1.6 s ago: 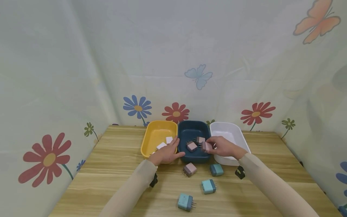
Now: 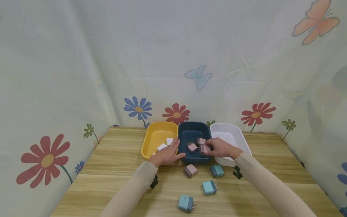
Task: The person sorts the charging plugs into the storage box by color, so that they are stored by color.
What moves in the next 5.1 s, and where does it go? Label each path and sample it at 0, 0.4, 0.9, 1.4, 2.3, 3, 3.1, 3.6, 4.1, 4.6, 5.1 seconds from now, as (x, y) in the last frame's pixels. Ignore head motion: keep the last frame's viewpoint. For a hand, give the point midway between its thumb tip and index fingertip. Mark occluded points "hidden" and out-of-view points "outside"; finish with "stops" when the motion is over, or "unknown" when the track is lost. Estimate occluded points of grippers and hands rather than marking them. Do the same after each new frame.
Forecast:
right hand: (200, 149) (200, 150) (200, 146) (201, 145) (191, 167) (187, 170) (187, 170) (185, 172) (184, 173) (185, 172) (188, 169)

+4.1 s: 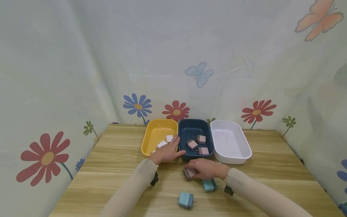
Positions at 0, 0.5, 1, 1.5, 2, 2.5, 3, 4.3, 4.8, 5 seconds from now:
pink charging plug: (189, 173) (190, 172) (194, 169) (196, 167) (197, 164) (200, 161) (201, 157) (201, 153) stops
right hand: (184, 171) (185, 169) (188, 167) (190, 166) (192, 163) (194, 161) (195, 157) (196, 152) stops

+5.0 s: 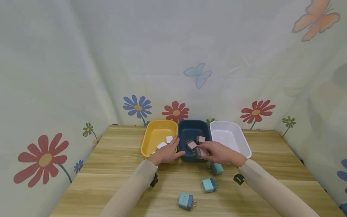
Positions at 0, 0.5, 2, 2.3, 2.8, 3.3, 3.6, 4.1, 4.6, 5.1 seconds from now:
pink charging plug: (201, 153) (200, 150) (190, 146) (190, 147) (189, 147) (190, 152) stops
right hand: (196, 151) (194, 149) (185, 146) (184, 146) (184, 146) (190, 141) (196, 142) (212, 143) (231, 141) (236, 142)

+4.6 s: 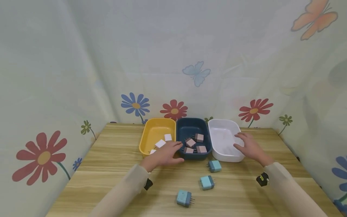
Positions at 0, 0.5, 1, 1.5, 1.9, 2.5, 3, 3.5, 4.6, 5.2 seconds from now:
teal charging plug: (184, 198) (184, 198) (184, 198) (185, 198) (184, 194) (195, 182) (205, 168) (208, 163) (211, 151) (217, 148)
left hand: (180, 151) (181, 164) (184, 186) (181, 196) (181, 193) (191, 180) (202, 167) (204, 162) (208, 151) (213, 148)
right hand: (229, 140) (234, 140) (235, 142) stops

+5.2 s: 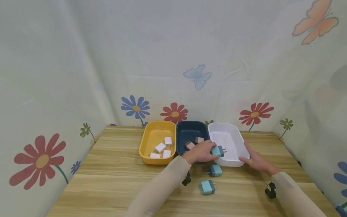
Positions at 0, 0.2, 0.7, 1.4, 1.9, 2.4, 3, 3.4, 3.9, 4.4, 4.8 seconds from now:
teal charging plug: (217, 151) (219, 150) (220, 149) (221, 148) (221, 149) (219, 148) (218, 151) (228, 149) stops
left hand: (213, 151) (215, 150) (216, 149) (216, 147) (216, 148) (216, 148) (213, 143) (211, 145) (210, 161) (206, 178) (205, 185)

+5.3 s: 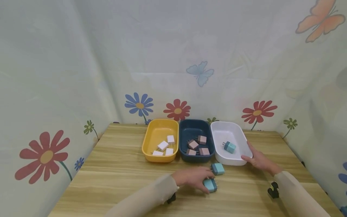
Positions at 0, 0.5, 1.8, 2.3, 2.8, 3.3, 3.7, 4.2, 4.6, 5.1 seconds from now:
teal charging plug: (210, 185) (211, 184) (212, 179) (215, 177) (218, 173) (218, 174) (217, 175) (220, 169) (220, 162) (223, 156)
left hand: (208, 183) (208, 183) (210, 177) (213, 176) (215, 172) (215, 173) (214, 174) (217, 169) (218, 161) (219, 154)

